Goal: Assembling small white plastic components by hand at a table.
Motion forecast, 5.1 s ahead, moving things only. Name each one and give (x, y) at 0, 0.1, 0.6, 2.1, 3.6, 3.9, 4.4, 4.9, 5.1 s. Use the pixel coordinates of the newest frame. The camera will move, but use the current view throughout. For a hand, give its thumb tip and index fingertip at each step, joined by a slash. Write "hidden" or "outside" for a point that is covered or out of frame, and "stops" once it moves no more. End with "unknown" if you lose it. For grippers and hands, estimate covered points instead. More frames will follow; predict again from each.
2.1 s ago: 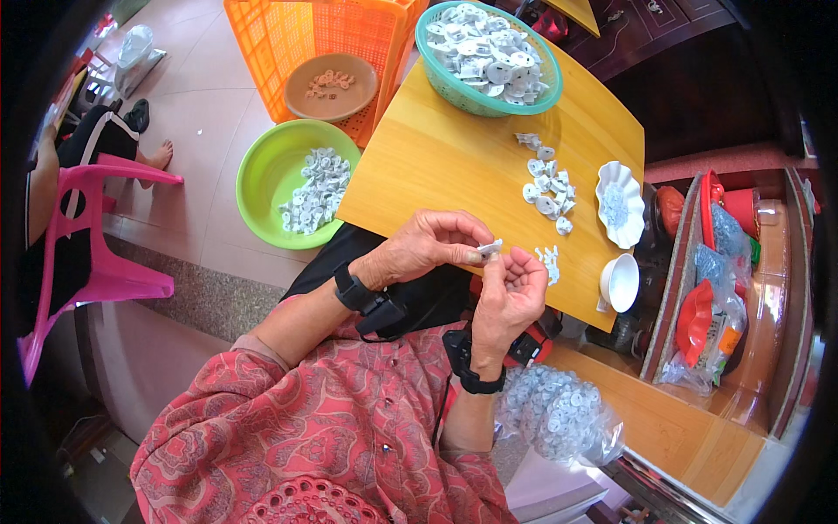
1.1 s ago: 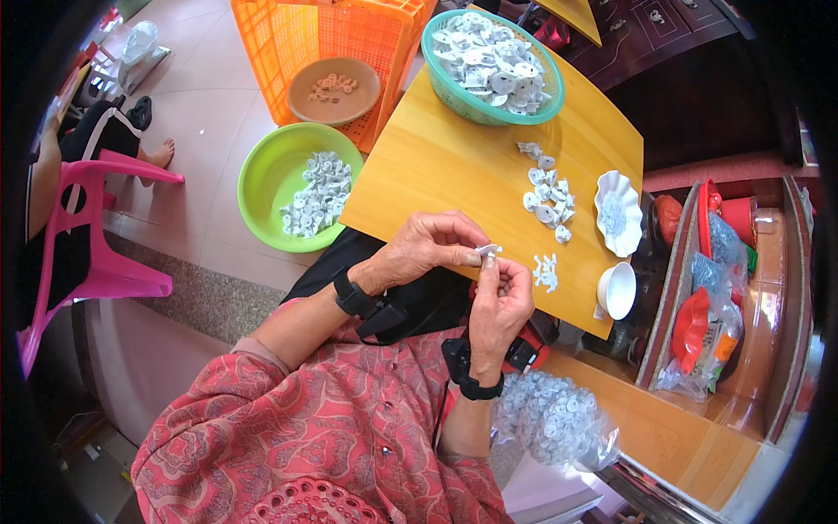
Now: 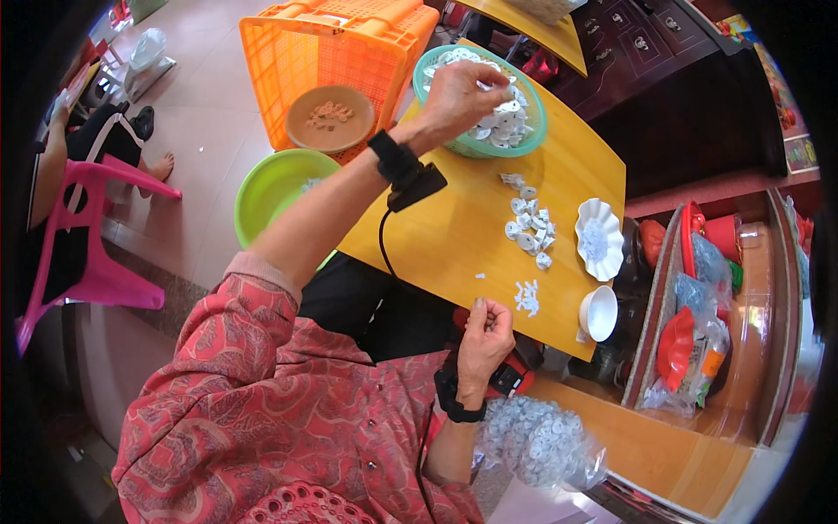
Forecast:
white plastic disc component: (512, 229) (512, 229) (512, 229) (503, 252) (471, 281) stops
left hand: (508, 102)/(505, 92) (499, 103)/(496, 81) (505, 114)/(514, 88) (500, 254)/(509, 245) (460, 273)/(480, 269) stops
right hand: (481, 301)/(480, 307) (486, 304)/(485, 310) (484, 300)/(486, 302) (479, 307)/(483, 305) (478, 288)/(490, 282) stops

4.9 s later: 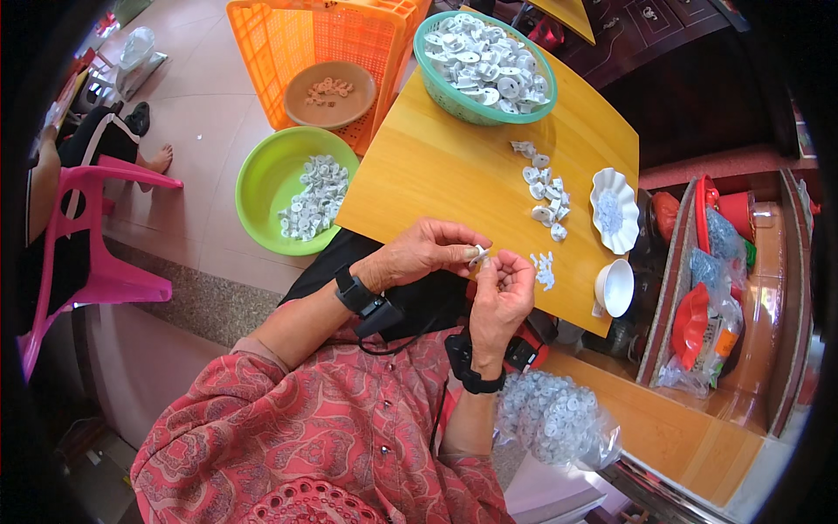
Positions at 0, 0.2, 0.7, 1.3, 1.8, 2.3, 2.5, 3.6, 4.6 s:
white plastic disc component: (542, 214) (542, 214) (542, 214) (542, 214) (547, 213) (512, 226) (505, 233) (492, 269) hidden
small white plastic pin: hidden hidden hidden hidden hidden (528, 279) (523, 279) (511, 279) hidden
left hand: (472, 249)/(486, 244) (472, 247)/(487, 243) (477, 234)/(489, 229) (525, 52)/(511, 35) (539, 216)/(544, 206) (509, 228)/(507, 220) (507, 237)/(505, 229) (488, 261)/(499, 259) (491, 271)/(492, 273)
right hand: (490, 259)/(499, 255) (489, 258)/(498, 257) (494, 259)/(499, 259) (486, 278)/(489, 282) (503, 288)/(508, 288) (522, 294)/(530, 283) (513, 296)/(522, 284) (516, 284)/(512, 282) (497, 281)/(493, 281)

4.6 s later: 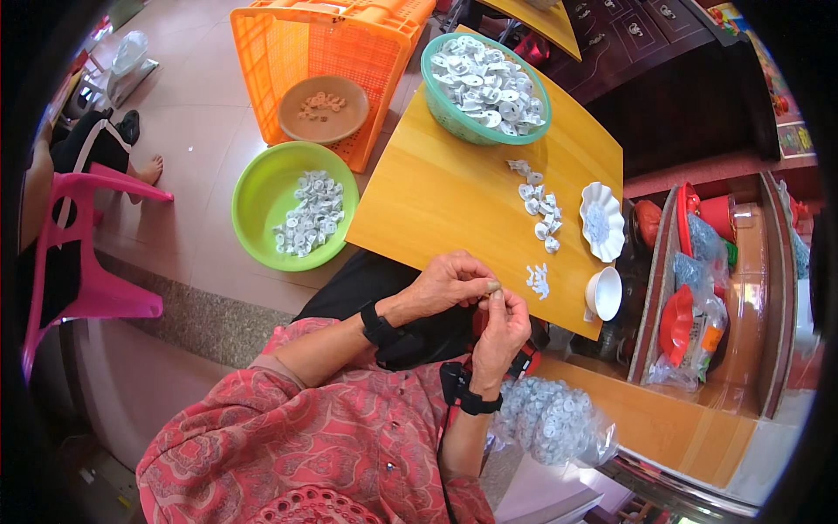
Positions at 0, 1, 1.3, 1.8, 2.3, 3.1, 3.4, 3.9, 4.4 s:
white plastic disc component: hidden (480, 281) (482, 281) (488, 280) (489, 278) (490, 278) (486, 275) (485, 264) hidden
left hand: (493, 283)/(493, 285) (478, 269)/(484, 273) (480, 267)/(487, 272) (476, 268)/(492, 266) (474, 264)/(492, 262) (479, 274)/(494, 268) (475, 265)/(489, 262) (486, 255)/(494, 251) (492, 88)/(477, 90)
right hand: (498, 292)/(494, 292) (500, 282)/(503, 277) (501, 286)/(499, 285) (503, 294)/(501, 298) (497, 292)/(503, 295) (493, 290)/(498, 288) (490, 286)/(496, 288) (491, 282)/(496, 286) (500, 312)/(502, 315)

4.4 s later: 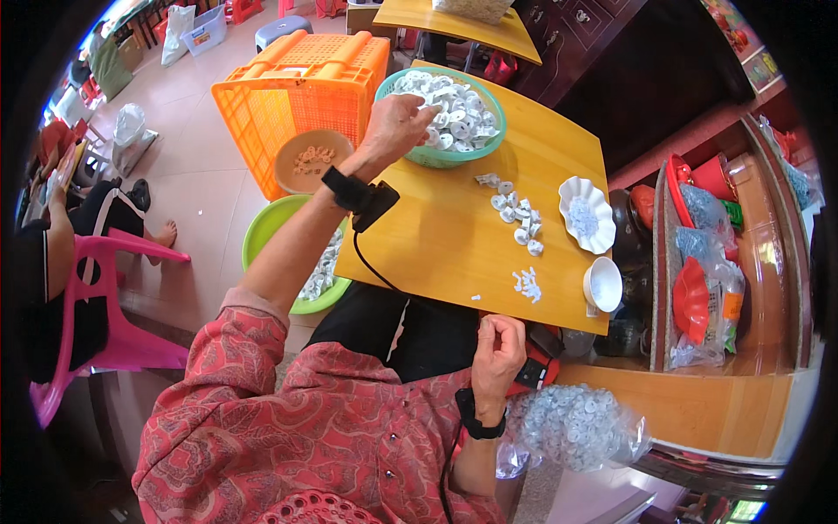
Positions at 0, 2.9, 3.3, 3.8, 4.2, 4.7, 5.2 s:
white plastic disc component: (534, 248) (534, 248) (534, 248) (525, 254) (518, 258) (493, 256) (471, 261)
bunch of white plastic discs: (519, 216) (519, 216) (519, 216) (505, 205) (496, 214) (482, 227) (466, 225)
small white plastic pin: (475, 297) (475, 297) (475, 297) hidden hidden hidden (492, 289)
right hand: (488, 320)/(491, 324) (484, 316)/(488, 316) (476, 313)/(480, 300) (479, 315)/(480, 311) (480, 316)/(482, 312) (496, 311)/(497, 310) (494, 297)/(497, 289)

